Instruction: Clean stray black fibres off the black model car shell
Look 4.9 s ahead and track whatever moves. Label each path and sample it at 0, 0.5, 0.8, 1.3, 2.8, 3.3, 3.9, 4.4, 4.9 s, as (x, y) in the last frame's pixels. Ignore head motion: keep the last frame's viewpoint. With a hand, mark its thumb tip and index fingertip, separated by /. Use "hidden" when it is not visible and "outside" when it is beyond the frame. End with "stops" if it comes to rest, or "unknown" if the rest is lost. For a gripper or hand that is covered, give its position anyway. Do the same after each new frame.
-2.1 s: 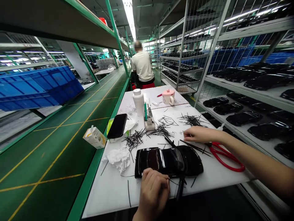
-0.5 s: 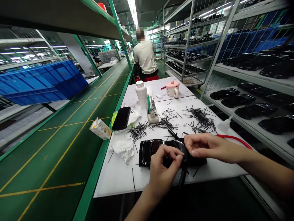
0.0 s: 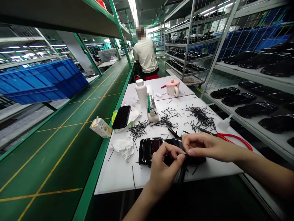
left hand: (183, 155)/(175, 161) (185, 156)/(175, 162) (185, 156)/(176, 163) (185, 157)/(176, 163) (173, 161)/(169, 171) (165, 163)/(165, 171) (166, 162)/(166, 172) (165, 163)/(165, 172) (163, 163)/(163, 167)
right hand: (187, 154)/(188, 155) (187, 155)/(189, 156) (186, 156)/(188, 156) (187, 157)/(190, 157) (191, 164)/(196, 168) (191, 168)/(197, 171) (184, 159)/(177, 159) (175, 163)/(168, 163) (179, 164)/(174, 166)

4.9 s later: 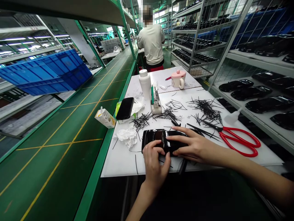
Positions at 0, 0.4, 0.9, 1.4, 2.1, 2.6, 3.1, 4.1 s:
left hand: (164, 152)/(164, 156) (168, 150)/(164, 150) (168, 151)/(164, 150) (168, 151)/(164, 150) (165, 153)/(167, 153) (174, 156)/(179, 156) (176, 155)/(178, 159) (175, 153)/(169, 162)
right hand: (180, 154)/(176, 156) (183, 155)/(178, 157) (186, 154)/(182, 157) (185, 153)/(179, 156) (187, 155)/(180, 157) (182, 150)/(183, 157) (184, 149)/(183, 155) (231, 133)/(230, 127)

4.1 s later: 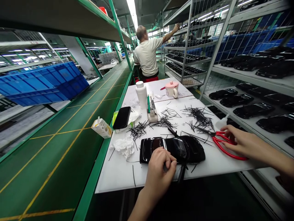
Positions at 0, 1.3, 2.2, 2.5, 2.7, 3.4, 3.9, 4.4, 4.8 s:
red-handled scissors: (221, 139) (212, 165) (209, 164) (209, 164) (209, 165) (209, 164) (212, 159) (223, 141) (221, 142)
left hand: (173, 160)/(168, 170) (171, 157)/(166, 167) (172, 158)/(167, 167) (172, 158)/(166, 167) (172, 158)/(166, 168) (172, 158)/(166, 168) (172, 158)/(167, 168) (172, 159)/(167, 169) (163, 157)/(160, 169)
right hand: (224, 139)/(222, 133) (216, 171)/(204, 154) (213, 169)/(202, 154) (213, 169)/(201, 155) (213, 168)/(201, 155) (214, 169)/(201, 155) (217, 166)/(206, 151) (224, 144)/(221, 135) (229, 129)/(231, 117)

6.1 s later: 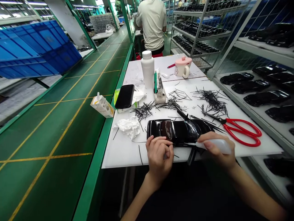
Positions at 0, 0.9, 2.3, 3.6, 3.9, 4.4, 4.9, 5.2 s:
small translucent glue bottle with nozzle: (215, 146) (205, 148) (208, 147) (235, 109) stops
long flat black stick tool: (208, 123) (208, 123) (208, 123) (208, 123) (208, 123) (220, 113) (236, 134) (230, 137)
left hand: (168, 145)/(169, 158) (168, 147)/(168, 158) (168, 146)/(168, 159) (167, 145)/(168, 158) (168, 143)/(168, 157) (179, 142)/(179, 156) (182, 142)/(180, 155) (182, 142)/(180, 156)
right hand: (203, 139)/(199, 146) (191, 144)/(191, 147) (194, 143)/(194, 147) (230, 110)/(244, 100) (218, 125)/(217, 122) (222, 121)/(223, 122) (212, 144)/(214, 139) (202, 144)/(206, 143)

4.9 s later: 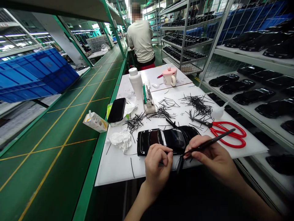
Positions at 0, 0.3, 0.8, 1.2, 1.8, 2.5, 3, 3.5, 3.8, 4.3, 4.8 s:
long flat black stick tool: (210, 142) (206, 145) (204, 145) (205, 144) (205, 142) (205, 142) (199, 142) (198, 147) (195, 151) (199, 154) (198, 150)
left hand: (169, 152)/(166, 167) (169, 153)/(166, 168) (170, 154)/(167, 168) (170, 154)/(167, 168) (171, 154)/(168, 167) (170, 155)/(167, 167) (162, 153)/(158, 155) (165, 151)/(160, 149) (167, 150)/(162, 149) stops
right hand: (193, 153)/(194, 148) (185, 153)/(188, 152) (184, 150)/(187, 150) (184, 148)/(187, 149) (186, 146)/(189, 147) (185, 147)/(188, 147) (183, 154)/(187, 154) (183, 157)/(186, 158) (182, 157)/(184, 160) (182, 156)/(185, 159) (182, 155)/(185, 157)

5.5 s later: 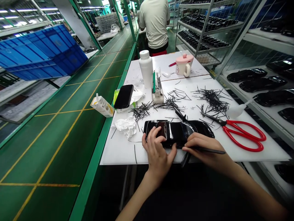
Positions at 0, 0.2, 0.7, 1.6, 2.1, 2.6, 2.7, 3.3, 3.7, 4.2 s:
long flat black stick tool: (205, 150) (205, 150) (196, 148) (209, 148) (206, 147) (193, 145) (193, 143) (219, 140) (204, 148) (196, 145)
right hand: (185, 149)/(187, 151) (185, 148)/(186, 152) (180, 145)/(185, 152) (187, 147)/(189, 150) (186, 147)/(187, 150) (180, 144)/(186, 151) (180, 144)/(186, 151) (190, 141)/(194, 148) (185, 146)/(188, 152) (182, 145)/(186, 152)

